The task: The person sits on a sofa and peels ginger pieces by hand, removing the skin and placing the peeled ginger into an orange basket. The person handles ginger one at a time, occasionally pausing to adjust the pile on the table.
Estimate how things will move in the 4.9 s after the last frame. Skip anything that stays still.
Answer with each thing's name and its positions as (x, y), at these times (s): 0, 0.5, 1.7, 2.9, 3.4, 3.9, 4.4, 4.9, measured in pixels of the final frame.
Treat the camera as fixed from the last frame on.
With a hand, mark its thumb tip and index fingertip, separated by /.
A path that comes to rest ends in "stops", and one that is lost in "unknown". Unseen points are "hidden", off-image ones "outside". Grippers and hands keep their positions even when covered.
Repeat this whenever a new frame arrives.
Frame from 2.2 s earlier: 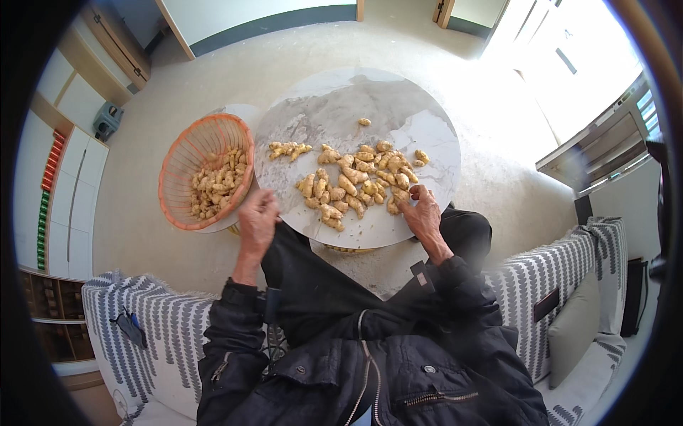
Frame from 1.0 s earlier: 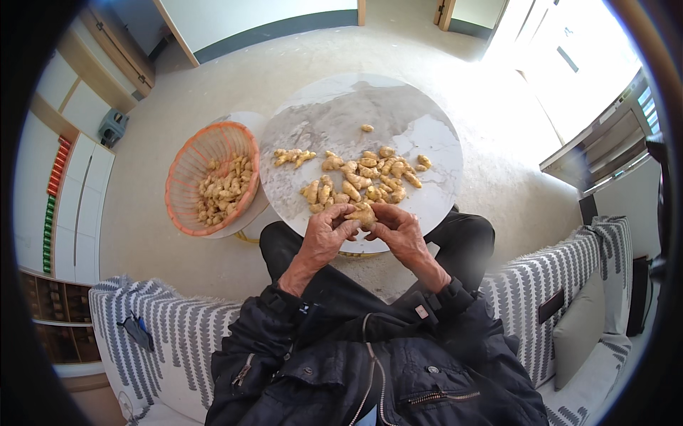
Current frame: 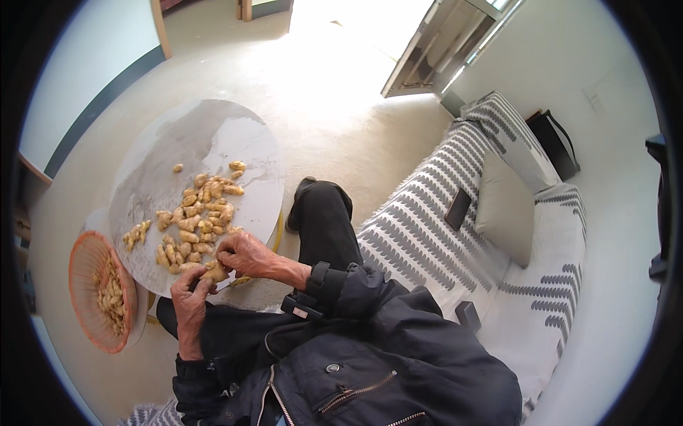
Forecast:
knobby ginger piece: (215, 272) (189, 273) (191, 272) (192, 268) (194, 269) (196, 262) (117, 291) hidden
left hand: (207, 278)/(206, 268) (185, 273)/(182, 265) (185, 274)/(183, 270) (187, 270)/(184, 265) (189, 268)/(187, 264) (193, 267)/(190, 261) (116, 298)/(112, 295) (184, 281)/(176, 269)
right hand: (221, 252)/(223, 259) (348, 178)/(348, 175) (449, 213)/(468, 211) (439, 221)/(455, 217) (379, 180)/(386, 177) (248, 180)/(251, 173) (234, 222)/(237, 203) (236, 207)/(239, 204)

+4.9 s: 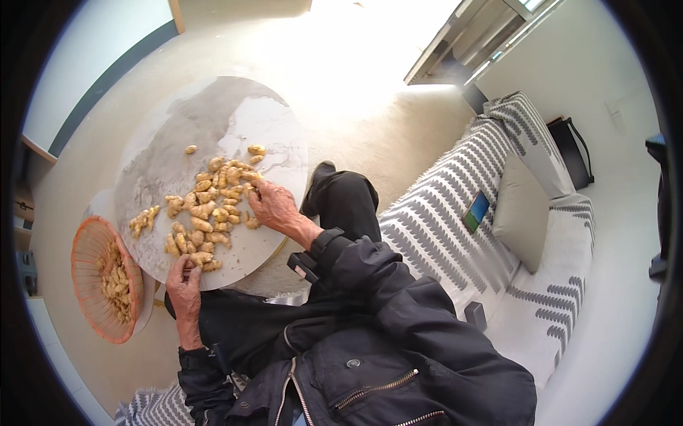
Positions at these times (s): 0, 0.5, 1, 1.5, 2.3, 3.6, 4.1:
tapered ginger piece: (201, 258) (201, 258) (200, 262) (189, 259) (177, 265) (122, 294) hidden
plump ginger piece: hidden hidden (259, 192) (253, 206) (250, 210) hidden hidden
left hand: (194, 270)/(186, 257) (199, 267)/(195, 254) (198, 266)/(194, 260) (187, 266)/(183, 259) (175, 272)/(172, 265) (123, 300)/(119, 295) (174, 251)/(169, 244)
right hand: (253, 194)/(256, 191) (251, 195)/(255, 190) (265, 194)/(264, 187) (263, 211)/(259, 196) (260, 221)/(254, 197) (261, 207)/(251, 184) (261, 208)/(251, 184)

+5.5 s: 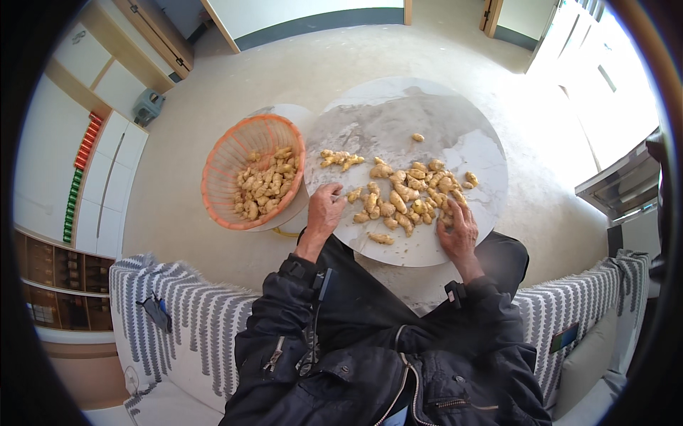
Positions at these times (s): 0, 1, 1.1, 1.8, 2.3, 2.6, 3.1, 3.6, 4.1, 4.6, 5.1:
forked ginger piece: (353, 195) (275, 177) (269, 179) hidden hidden hidden hidden hidden hidden hidden hidden
small rounded ginger piece: (361, 217) (361, 217) (361, 217) (345, 214) hidden hidden hidden hidden hidden hidden hidden
short oblong ginger piece: (370, 202) (370, 202) (370, 202) (370, 202) (370, 202) (368, 197) (353, 204) hidden hidden hidden hidden
small stubby ginger piece: hidden hidden hidden hidden hidden hidden (368, 198) (368, 198) (361, 202) (361, 207) (385, 222)
left hand: (341, 199)/(338, 187) (283, 183)/(280, 180) (272, 181)/(269, 178) (345, 215)/(344, 209) (342, 202)/(337, 193) (367, 199)/(364, 188) (350, 205)/(353, 196) (349, 204)/(351, 192) (358, 208)/(357, 198) (359, 211)/(364, 212) (381, 226)/(385, 226)
right hand: (443, 222)/(451, 201) (444, 222)/(451, 200) (444, 222)/(451, 200) (444, 222)/(451, 200) (443, 222)/(452, 200) (441, 222)/(452, 200) (441, 224)/(450, 201) (441, 225)/(450, 202) (441, 226)/(451, 203) (444, 227)/(453, 206) (423, 231)/(424, 211)

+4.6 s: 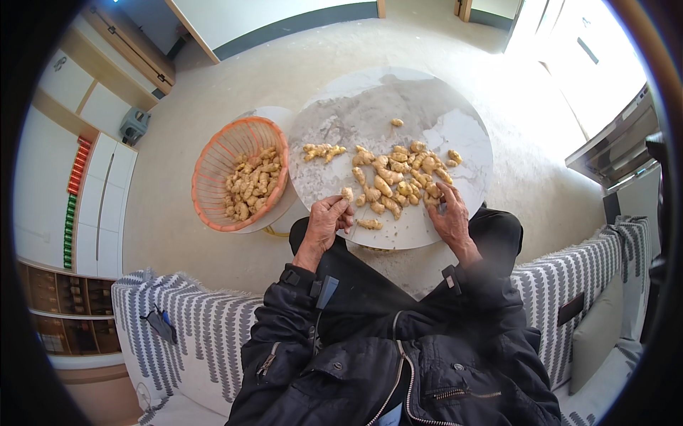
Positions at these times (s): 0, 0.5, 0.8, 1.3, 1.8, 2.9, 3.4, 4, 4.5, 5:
small stubby ginger piece: (347, 195) (372, 207) (388, 213) (388, 216) (387, 217) (383, 224) (296, 184) hidden hidden hidden
large branched ginger piece: (390, 176) (390, 176) (390, 176) (390, 176) (390, 176) (390, 176) (390, 176) (390, 176) (382, 171) (388, 199)
left hand: (345, 200)/(351, 201) (368, 211)/(373, 212) (384, 219)/(385, 212) (386, 225)/(391, 219) (385, 226)/(389, 222) (382, 226)/(389, 230) (287, 187)/(300, 186) (370, 175)/(369, 166) (377, 166)/(372, 154) (380, 202)/(373, 187)
right hand: (432, 207)/(439, 185) (411, 213)/(410, 192) (388, 218)/(388, 205) (393, 222)/(387, 208) (392, 221)/(386, 209) (386, 227)/(383, 216) (390, 232)/(387, 224) (396, 226)/(393, 222) (393, 226)/(391, 224) (400, 210)/(395, 202)

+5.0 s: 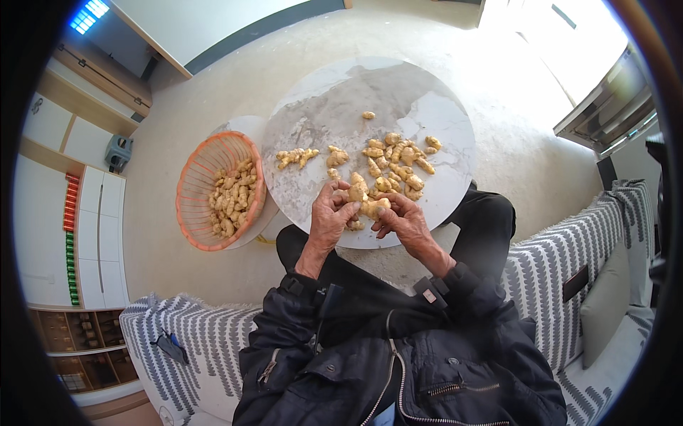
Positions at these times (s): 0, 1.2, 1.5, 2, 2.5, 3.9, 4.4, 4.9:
large branched ginger piece: (366, 199) (363, 210) (363, 212) (363, 211) (364, 206) (361, 212) (361, 212) (362, 206)
left hand: (359, 203)/(350, 188) (356, 218)/(354, 198) (354, 218)/(354, 195) (355, 219)/(355, 197) (355, 217)/(356, 210) (349, 214)/(353, 215) (352, 215)/(352, 214) (351, 223)/(350, 226)
right hand: (380, 208)/(375, 199) (374, 219)/(374, 209) (374, 220)/(374, 208) (376, 222)/(376, 207) (375, 220)/(378, 205) (374, 223)/(372, 214) (370, 228)/(371, 217) (381, 214)/(377, 207)

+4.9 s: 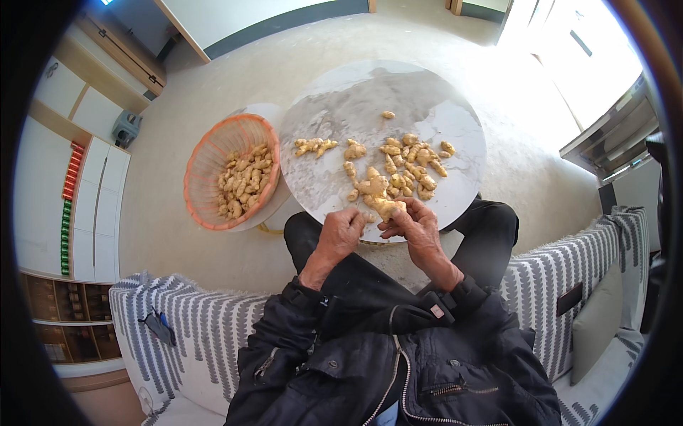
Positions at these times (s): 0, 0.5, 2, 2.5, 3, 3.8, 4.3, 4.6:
large branched ginger piece: (379, 197) (374, 206) (374, 216) (375, 218) (375, 223) (385, 217) (387, 213) (387, 212)
left hand: (363, 215)/(361, 218) (354, 202)/(357, 196) (358, 206)/(358, 202) (359, 209)/(360, 206) (352, 208)/(352, 205) (368, 218)/(369, 207) (370, 218)/(372, 203) (367, 215)/(371, 199)
right hand: (395, 207)/(391, 201) (392, 215)/(383, 212) (384, 228)/(384, 212) (388, 228)/(385, 212) (388, 233)/(386, 218) (390, 226)/(392, 208) stops

